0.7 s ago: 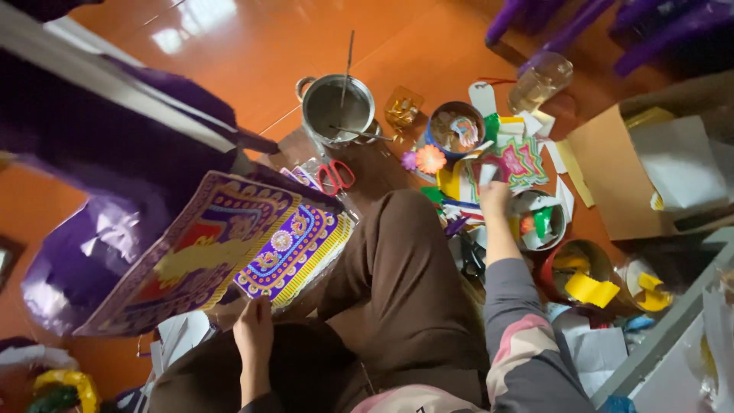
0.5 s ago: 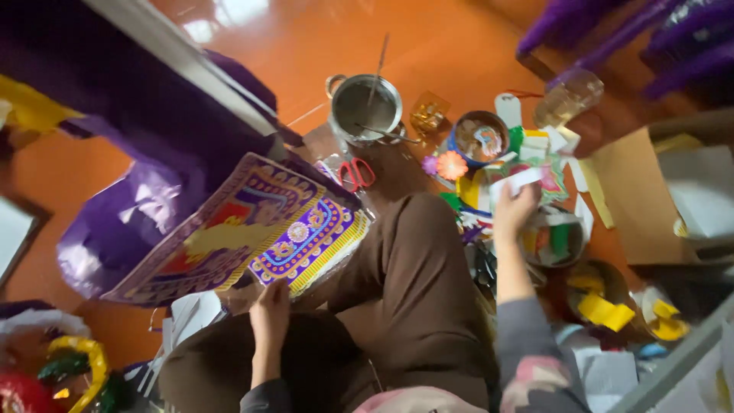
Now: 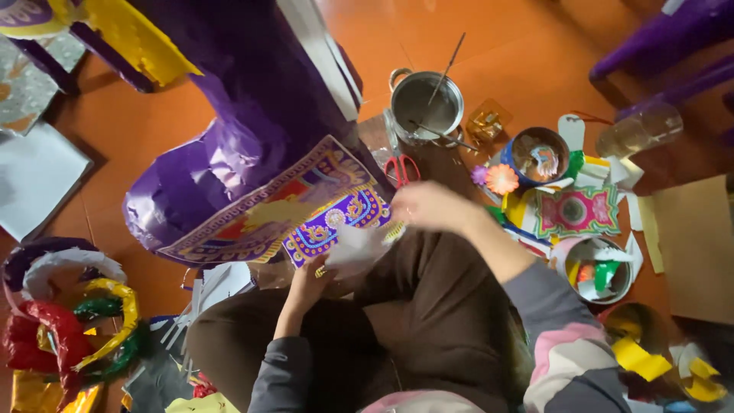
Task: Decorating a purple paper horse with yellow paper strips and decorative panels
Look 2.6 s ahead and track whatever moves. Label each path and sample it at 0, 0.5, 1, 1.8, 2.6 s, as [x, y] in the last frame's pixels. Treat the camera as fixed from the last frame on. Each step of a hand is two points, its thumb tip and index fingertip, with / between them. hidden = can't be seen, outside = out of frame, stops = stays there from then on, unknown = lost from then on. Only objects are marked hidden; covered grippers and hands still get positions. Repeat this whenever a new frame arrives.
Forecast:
white paper piece: [358, 247] [336, 245] [332, 247] [333, 244] [341, 240]
short glue applicator stick: [442, 135] [413, 133] [412, 138] hidden [339, 265]
left hand: [339, 270]/[331, 261] [324, 247]/[322, 246] [320, 250]/[325, 252] [329, 253]/[330, 253] [344, 265]/[336, 250]
right hand: [401, 214]/[399, 207] [425, 155]/[423, 145] [415, 163]/[411, 152] [408, 273]/[395, 265] [356, 289]/[343, 269]

